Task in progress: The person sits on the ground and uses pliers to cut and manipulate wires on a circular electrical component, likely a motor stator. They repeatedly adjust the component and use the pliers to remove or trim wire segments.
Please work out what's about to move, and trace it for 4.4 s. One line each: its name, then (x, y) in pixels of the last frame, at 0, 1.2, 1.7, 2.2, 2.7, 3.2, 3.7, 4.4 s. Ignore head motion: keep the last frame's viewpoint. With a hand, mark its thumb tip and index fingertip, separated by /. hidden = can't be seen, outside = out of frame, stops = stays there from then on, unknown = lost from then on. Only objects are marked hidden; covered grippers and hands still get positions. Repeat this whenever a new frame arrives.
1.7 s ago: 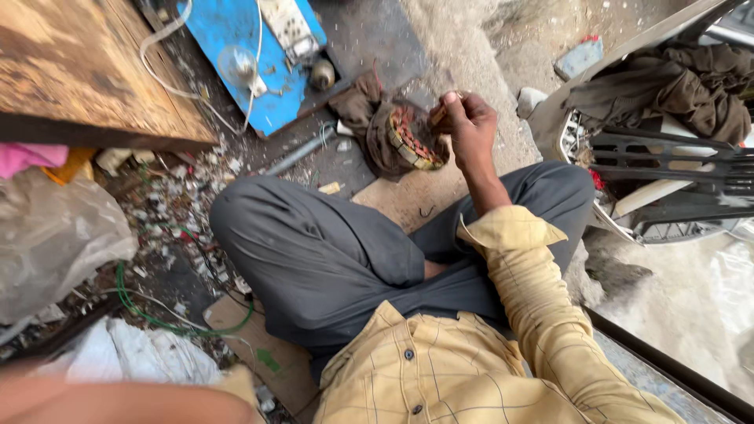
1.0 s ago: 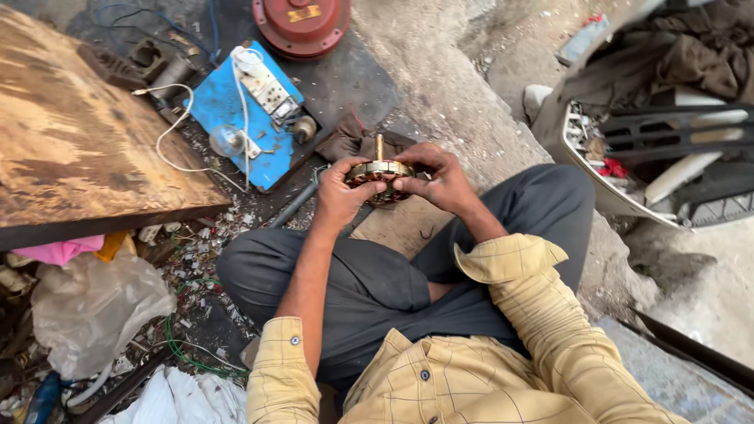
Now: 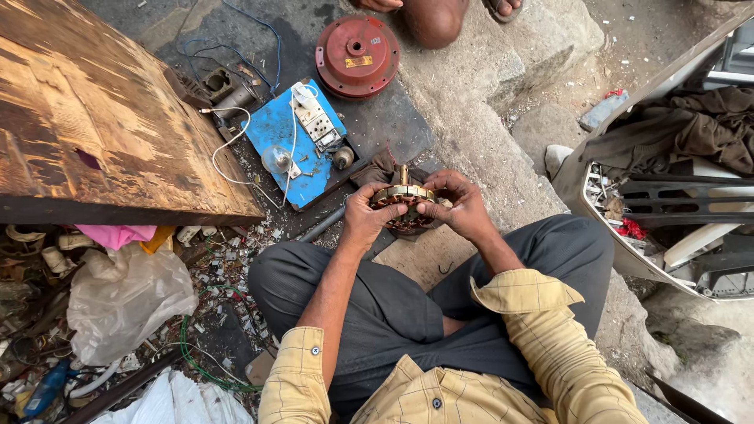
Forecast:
left hand: (403, 207)/(395, 191) (394, 203)/(386, 188) (395, 204)/(386, 188) (393, 206)/(386, 190) (393, 203)/(385, 188) (392, 204)/(384, 189) (421, 202)/(413, 187) (421, 251)/(419, 216)
right hand: (422, 206)/(427, 190) (428, 208)/(430, 191) (429, 210)/(432, 191) (428, 208)/(431, 189) (429, 207)/(433, 190) (431, 208)/(434, 190) (448, 173)/(453, 164) (486, 160)/(464, 164)

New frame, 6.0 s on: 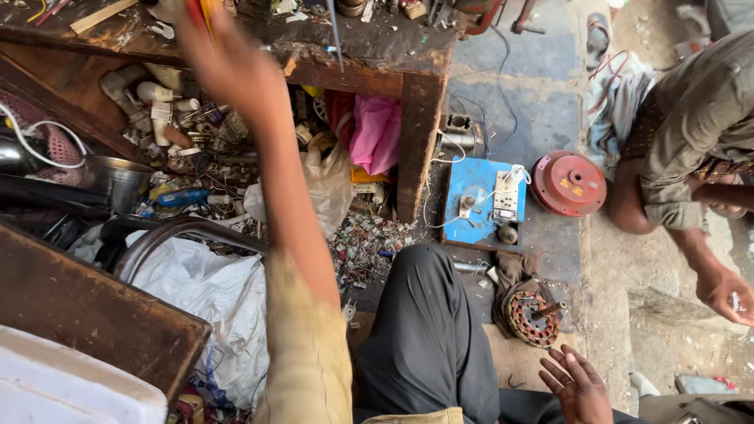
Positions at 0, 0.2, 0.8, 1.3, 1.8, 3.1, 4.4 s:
round motor stator with copper windings and shaft: (533, 317) (533, 317) (533, 317) (527, 334) (552, 320) (599, 363) (563, 337)
cutting pliers with red and yellow handles: hidden (250, 165) (567, 392) outside outside outside outside
right hand: (570, 354)/(562, 345) (558, 366)/(562, 345) (532, 401)/(542, 392) outside outside outside outside

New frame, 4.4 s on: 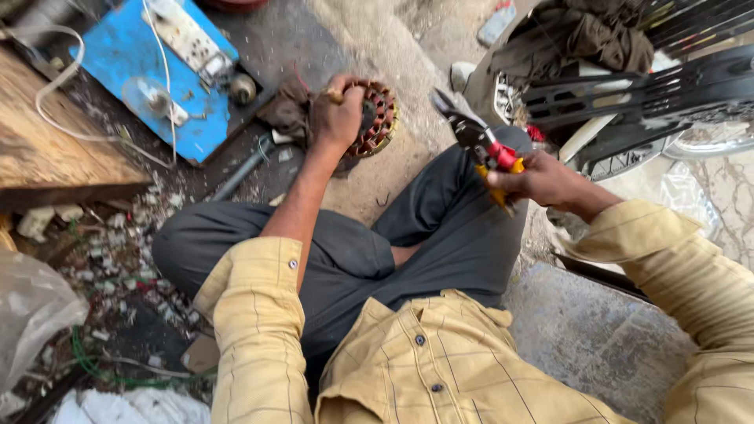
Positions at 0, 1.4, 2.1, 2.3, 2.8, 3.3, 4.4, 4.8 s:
round motor stator with copper windings and shaft: (363, 118) (364, 116) (377, 122) (397, 123) (364, 123) (362, 114) (367, 124) (395, 132)
cutting pliers with red and yellow handles: (487, 148) (464, 174) (462, 180) (475, 189) (462, 172) (471, 168) (470, 177) (473, 187)
left hand: (356, 85)/(355, 76) (370, 81)/(354, 73) (378, 91)/(370, 72) (393, 110)/(387, 79) (362, 94)/(359, 92) (364, 86)/(357, 66) (383, 102)/(388, 96) (400, 120)/(405, 95)
right hand: (487, 178)/(496, 191) (480, 205)/(480, 207) (476, 206)/(471, 206) (476, 220)/(483, 214) (470, 196)/(483, 177) (487, 192)/(488, 182) (481, 200)/(478, 188) (468, 215)/(489, 207)

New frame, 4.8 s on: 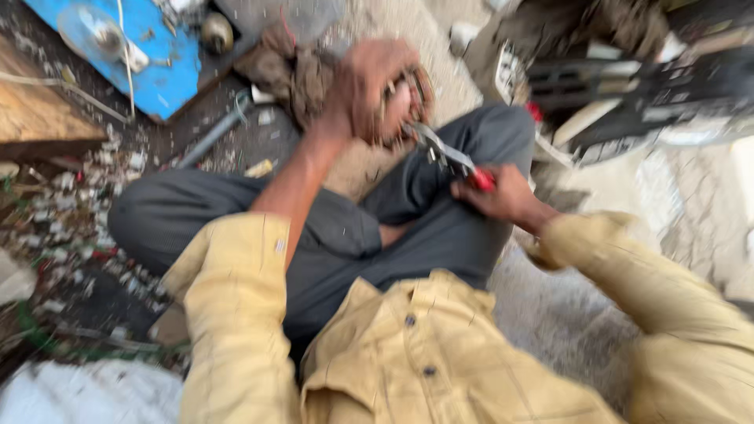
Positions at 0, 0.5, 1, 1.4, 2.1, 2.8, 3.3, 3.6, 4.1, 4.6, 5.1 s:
round motor stator with copper windings and shaft: (395, 104) (376, 89) (378, 82) (374, 104) (371, 102) (329, 86) (325, 95) (333, 93) (329, 114) (329, 116) (315, 111)
cutting pliers with red and yellow handles: (468, 167) (467, 150) (458, 143) (459, 153) (451, 142) (454, 120) (391, 156) (360, 156) stops
left hand: (401, 90)/(408, 61) (383, 77)/(385, 38) (395, 68)/(393, 48) (386, 93)/(393, 73) (380, 89)/(385, 51) (336, 43)/(325, 36) (347, 64)/(321, 36) (329, 66)/(328, 39) (328, 93)/(328, 59) (331, 96)/(332, 59) (334, 100)/(322, 80)
right hand: (459, 196)/(480, 188) (473, 174)/(489, 160) (454, 158)/(473, 154) (461, 179)/(476, 178) (451, 165)/(467, 157) (460, 138)/(482, 123) (385, 159)/(375, 163) (380, 135)/(378, 122) (359, 125)/(372, 99) (360, 125)/(372, 95) (359, 146)/(377, 121)

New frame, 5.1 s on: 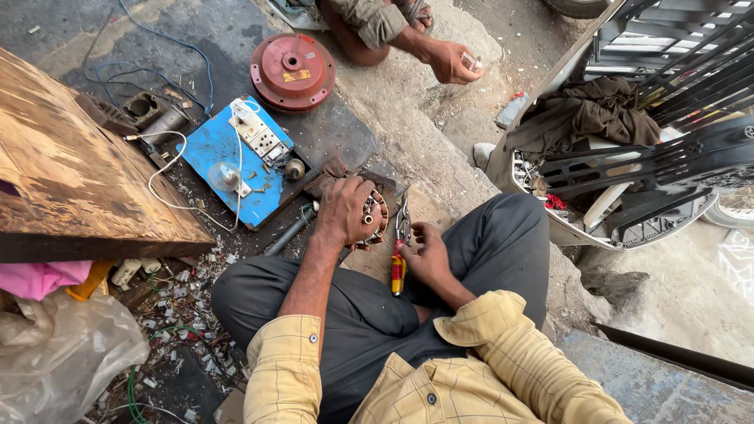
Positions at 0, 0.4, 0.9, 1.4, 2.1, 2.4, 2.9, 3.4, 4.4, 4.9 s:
left hand: (375, 207)/(366, 194) (378, 210)/(371, 195) (378, 211)/(372, 192) (375, 208)/(366, 193) (378, 222)/(357, 180) (351, 239)/(339, 196) (341, 242)/(332, 208) (340, 238)/(331, 214) (493, 231)/(496, 181) outside
right hand: (400, 243)/(414, 223) (402, 243)/(415, 211) (406, 242)/(396, 213) (405, 199)/(418, 152) (410, 126)/(458, 64) (408, 245)/(407, 229) (402, 244)/(403, 229) (545, 108)/(475, 84) (370, 114)/(357, 65) (435, 12)/outside

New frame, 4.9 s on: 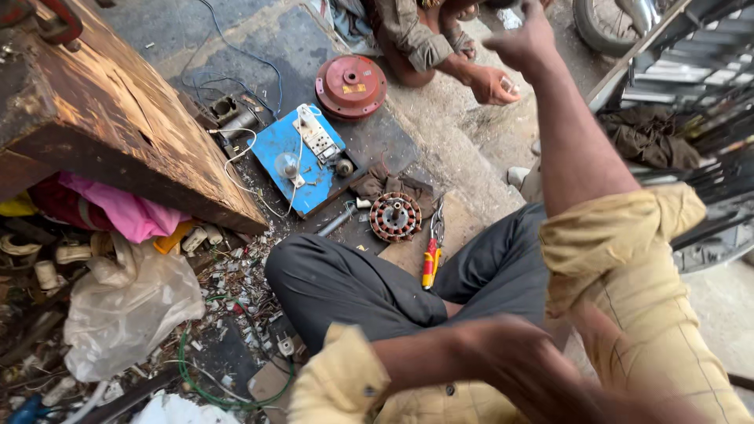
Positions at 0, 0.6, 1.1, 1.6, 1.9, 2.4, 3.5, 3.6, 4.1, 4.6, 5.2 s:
round motor stator with copper windings and shaft: (396, 217) (396, 217) (396, 217) (397, 222) (397, 221) (395, 187) (399, 188) (400, 187) (405, 196) (404, 200) (408, 204)
cutting pliers with red and yellow handles: (434, 245) (434, 245) (434, 245) (435, 246) (433, 244) (452, 231) (519, 181) (517, 181) (498, 234) (498, 240) (502, 243)
left hand: outside/(658, 369) (577, 367)/(569, 365) (452, 269)/(457, 241) (406, 236)/(387, 189) (413, 208)/(396, 187) (383, 158)/(386, 158) (394, 162)/(389, 157) (393, 161)/(389, 155) (409, 177)/(401, 160) (413, 182)/(404, 161) (414, 189)/(413, 169)
right hand: (482, 38)/outside (579, 12)/(557, 40) (439, 196)/(459, 162) (414, 282)/(438, 249) (417, 270)/(440, 237) (442, 240)/(442, 247) (521, 228)/(516, 218) (520, 227)/(516, 214) (521, 266)/(512, 254) (520, 273)/(516, 264) (529, 277)/(521, 267)

